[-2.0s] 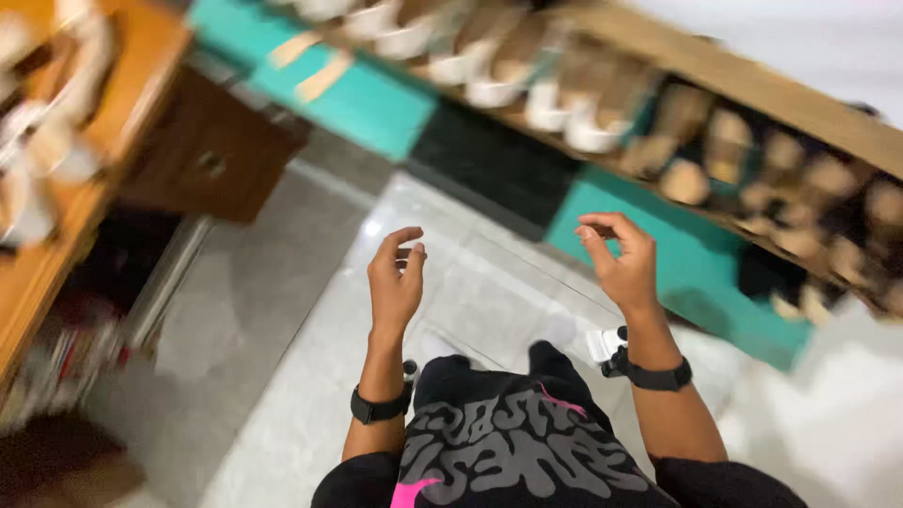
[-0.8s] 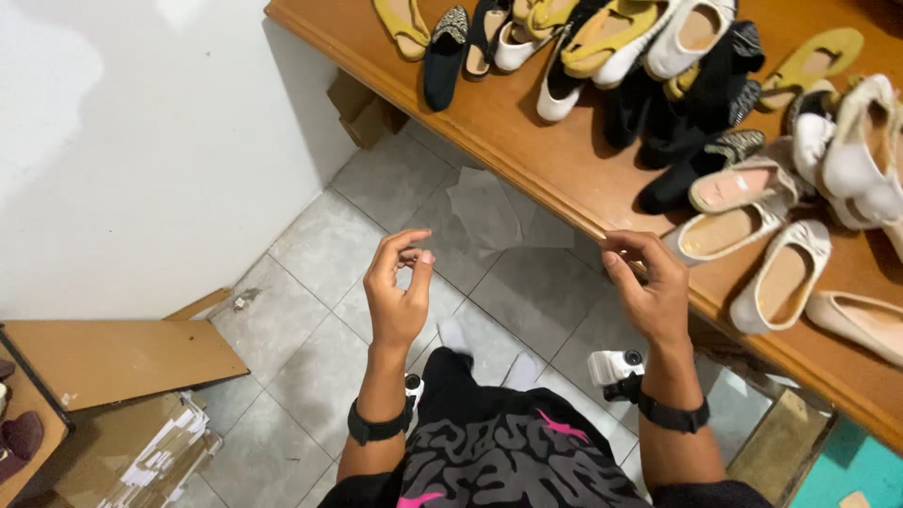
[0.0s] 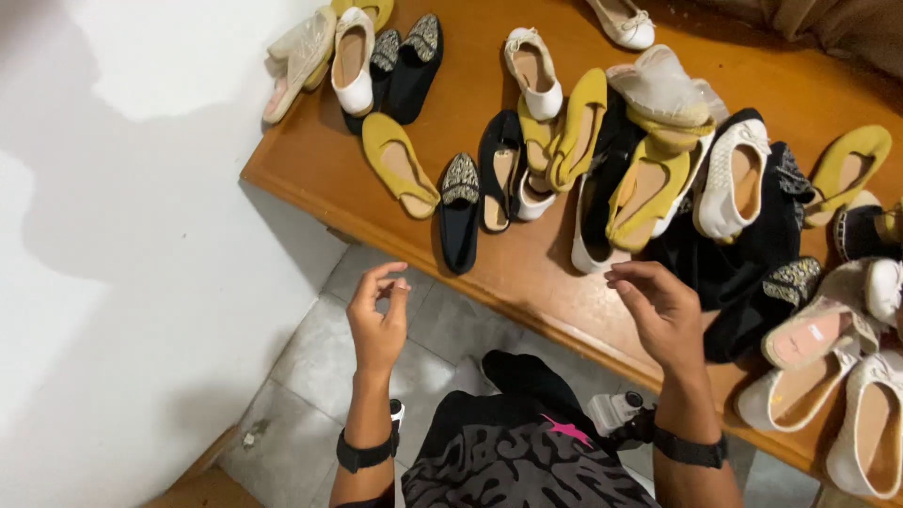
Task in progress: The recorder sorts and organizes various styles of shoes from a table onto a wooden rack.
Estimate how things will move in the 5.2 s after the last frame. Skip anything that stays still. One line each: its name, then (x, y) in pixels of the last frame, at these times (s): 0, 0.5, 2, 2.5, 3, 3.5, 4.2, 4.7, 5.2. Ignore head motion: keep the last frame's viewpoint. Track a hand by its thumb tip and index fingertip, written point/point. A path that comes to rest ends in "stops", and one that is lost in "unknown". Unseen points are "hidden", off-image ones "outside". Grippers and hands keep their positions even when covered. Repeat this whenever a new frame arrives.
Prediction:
white ballet flat with bow: (353, 61) (353, 61) (459, 93) (484, 114) stops
black loafer with gold patterned toe: (377, 73) (377, 73) (377, 73) (377, 73) (391, 71) (395, 97) (417, 20) (522, 41) (718, 245)
black loafer with gold patterned toe: (413, 68) (413, 68) (413, 68) (413, 68) (437, 82) (443, 94) (476, 16) (578, 82) (745, 289)
left hand: (403, 280)/(403, 266) (417, 173)/(419, 164) (444, 136)/(441, 124) (461, 154)/(464, 140) (376, 125)/(363, 104) (368, 143)/(364, 134) (402, 83)/(394, 61) (498, 127)/(483, 91) (636, 288)/(639, 247)
right hand: (620, 285)/(618, 270) (557, 198)/(553, 189) (509, 173)/(511, 169) (492, 155)/(496, 150) (427, 111)/(431, 110) (421, 142)/(428, 141) (463, 79)/(483, 52) (530, 151)/(609, 120) (672, 361)/(713, 365)

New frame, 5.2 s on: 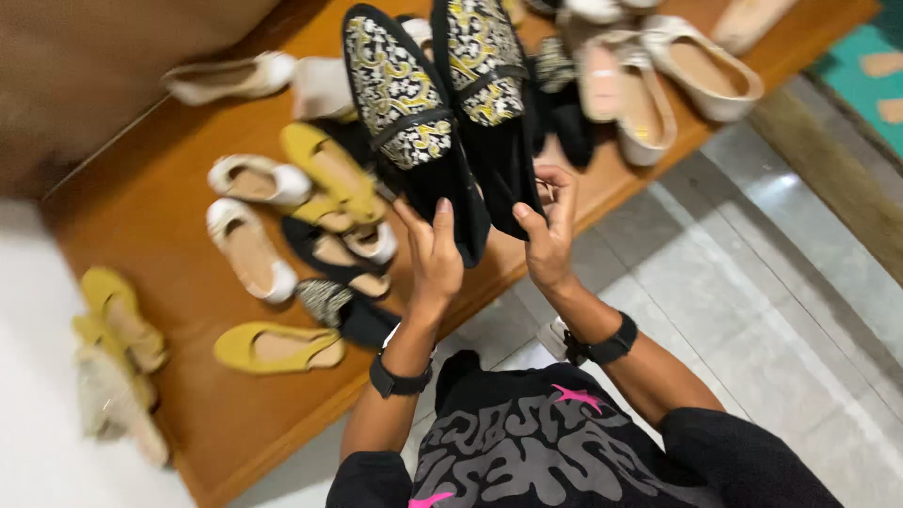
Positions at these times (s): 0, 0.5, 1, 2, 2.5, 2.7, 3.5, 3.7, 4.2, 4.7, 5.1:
black loafer with gold patterned toe: (413, 134) outside outside outside outside outside outside outside outside outside outside
black loafer with gold patterned toe: (487, 106) outside outside outside outside outside outside outside outside outside outside
left hand: (442, 206)/(408, 184) (858, 278)/(844, 222) outside outside outside outside outside outside outside outside outside
right hand: (519, 206)/(537, 171) outside outside outside outside outside outside outside outside outside outside

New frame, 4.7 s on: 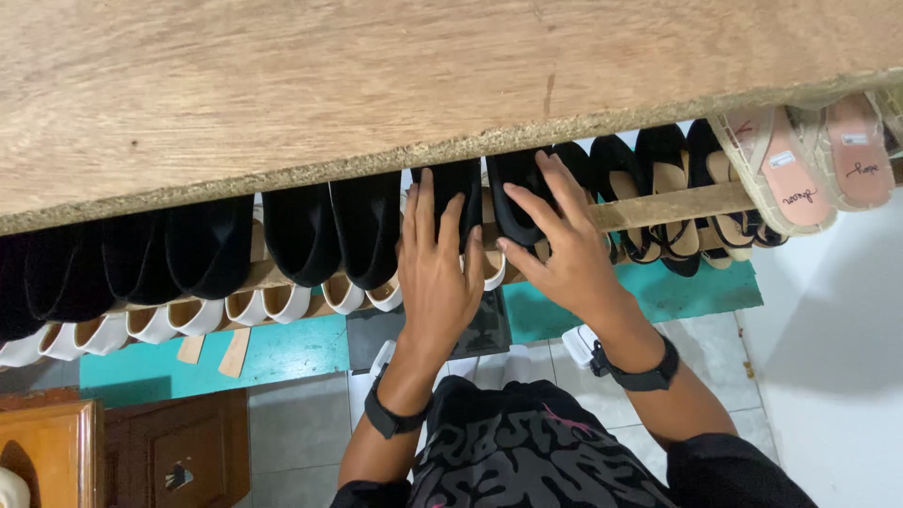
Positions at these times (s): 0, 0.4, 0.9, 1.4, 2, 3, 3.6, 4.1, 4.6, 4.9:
black loafer with gold patterned toe: (449, 195) (437, 179) (437, 179) (437, 179) (437, 179) hidden hidden hidden hidden hidden
black loafer with gold patterned toe: (521, 195) (507, 175) (507, 175) (507, 175) (507, 175) hidden hidden hidden hidden hidden
left hand: (478, 229)/(452, 193) (465, 230)/(436, 183) (398, 254)/(381, 220) (390, 254)/(354, 197) (306, 455)/(244, 430) outside unknown
right hand: (500, 244)/(510, 188) (492, 241)/(512, 164) (509, 238)/(517, 183) (502, 266)/(497, 217) (447, 369)/(436, 332) outside outside unknown

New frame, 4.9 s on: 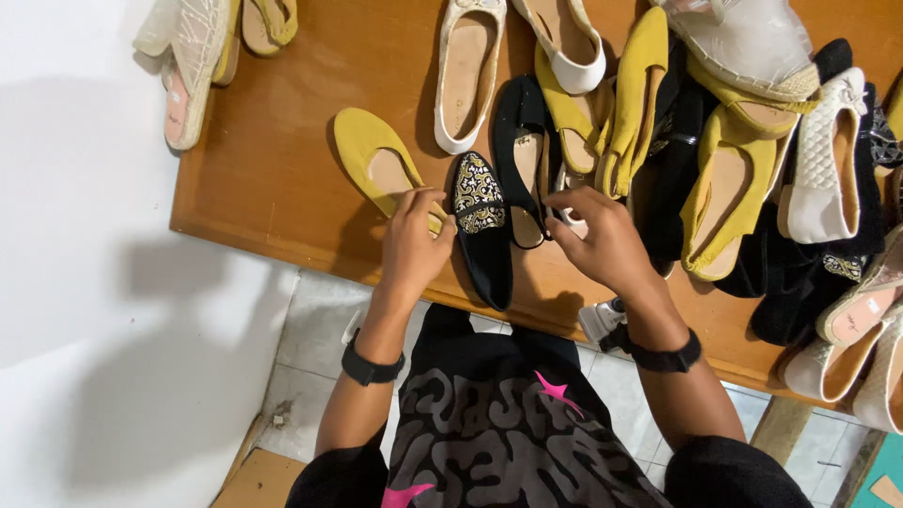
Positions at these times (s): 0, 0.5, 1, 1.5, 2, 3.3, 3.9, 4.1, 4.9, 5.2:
white ballet flat with bow: (467, 68) (467, 68) (467, 68) (467, 68) (465, 62) (441, 51) (434, 69) (428, 69) (475, 116) (481, 134)
white ballet flat with bow: (564, 35) (564, 35) (564, 35) (564, 35) (564, 35) (564, 35) (557, 40) (556, 36) (564, 113) (550, 131)
black loafer with gold patterned toe: (481, 229) (484, 233) (482, 231) (485, 207) (467, 185) (509, 194) stops
black slingback flat: (523, 161) (523, 161) (524, 169) (533, 169) (532, 173) (538, 206) stops
left hand: (451, 217)/(440, 193) (479, 237)/(460, 180) (477, 226)/(460, 182) (467, 192)/(457, 167) (439, 164)/(435, 151) (417, 118)/(407, 105) (381, 131)/(375, 101) (402, 142)/(387, 131) (473, 184)/(459, 174) (478, 185)/(454, 178)
right hand: (550, 223)/(549, 201) (540, 236)/(541, 204) (546, 224)/(537, 208) (545, 228)/(543, 203) (545, 232)/(544, 204) (582, 189)/(584, 166) (577, 119)/(583, 93) (582, 112)/(586, 91) (564, 189)/(585, 181) (535, 203)/(551, 201)

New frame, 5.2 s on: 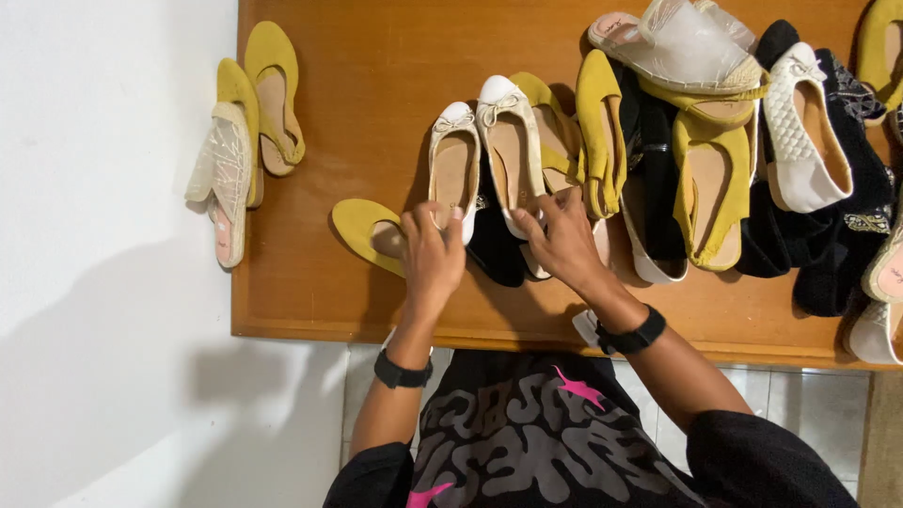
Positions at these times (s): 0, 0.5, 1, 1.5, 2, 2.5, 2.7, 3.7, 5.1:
white ballet flat with bow: (453, 169) (438, 180) (457, 160) (522, 170) (681, 266) outside outside outside outside
white ballet flat with bow: (511, 152) (490, 166) (513, 160) (584, 162) (752, 281) outside outside outside outside
left hand: (460, 214)/(440, 212) (449, 234)/(426, 212) (476, 243)/(439, 203) (528, 258)/(494, 208) (654, 341)/(630, 285) (851, 485)/(853, 439) outside outside outside
right hand: (516, 218)/(532, 212) (513, 223)/(530, 191) (541, 227)/(554, 208) (590, 250)/(608, 222) (690, 352)/(759, 313) outside outside outside outside

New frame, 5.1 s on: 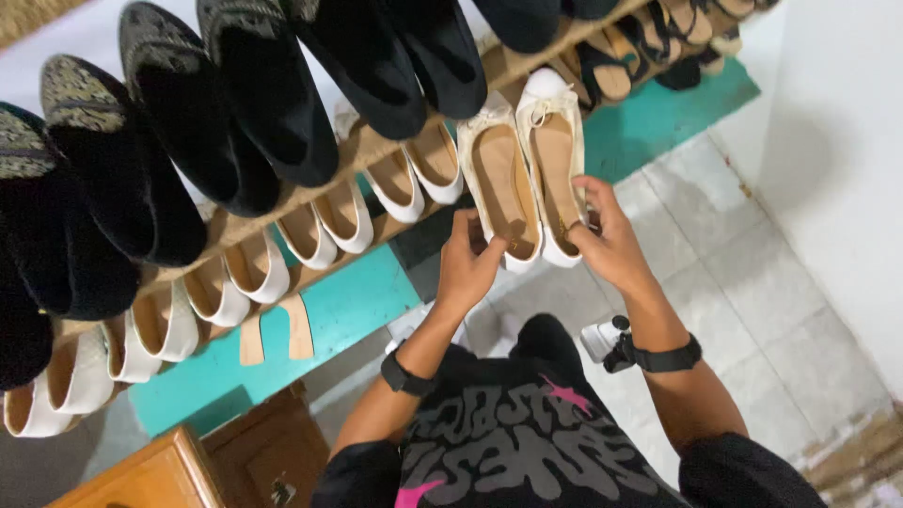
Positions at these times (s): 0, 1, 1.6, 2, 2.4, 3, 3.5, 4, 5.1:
white ballet flat with bow: (499, 181) (547, 110) (546, 101) (544, 116) (535, 127) hidden hidden hidden hidden
white ballet flat with bow: (553, 165) (587, 109) (582, 101) (582, 113) (586, 118) hidden hidden hidden hidden
left hand: (506, 239)/(490, 223) (528, 97)/(516, 93) (529, 89)/(508, 77) (523, 107)/(509, 98) (482, 167)/(469, 157) (259, 502)/(240, 503) outside outside outside
right hand: (573, 230)/(575, 182) (596, 84)/(591, 68) (594, 79)/(591, 71) (594, 75)/(592, 68) (595, 151)/(592, 143) (318, 385)/(311, 388) outside outside outside

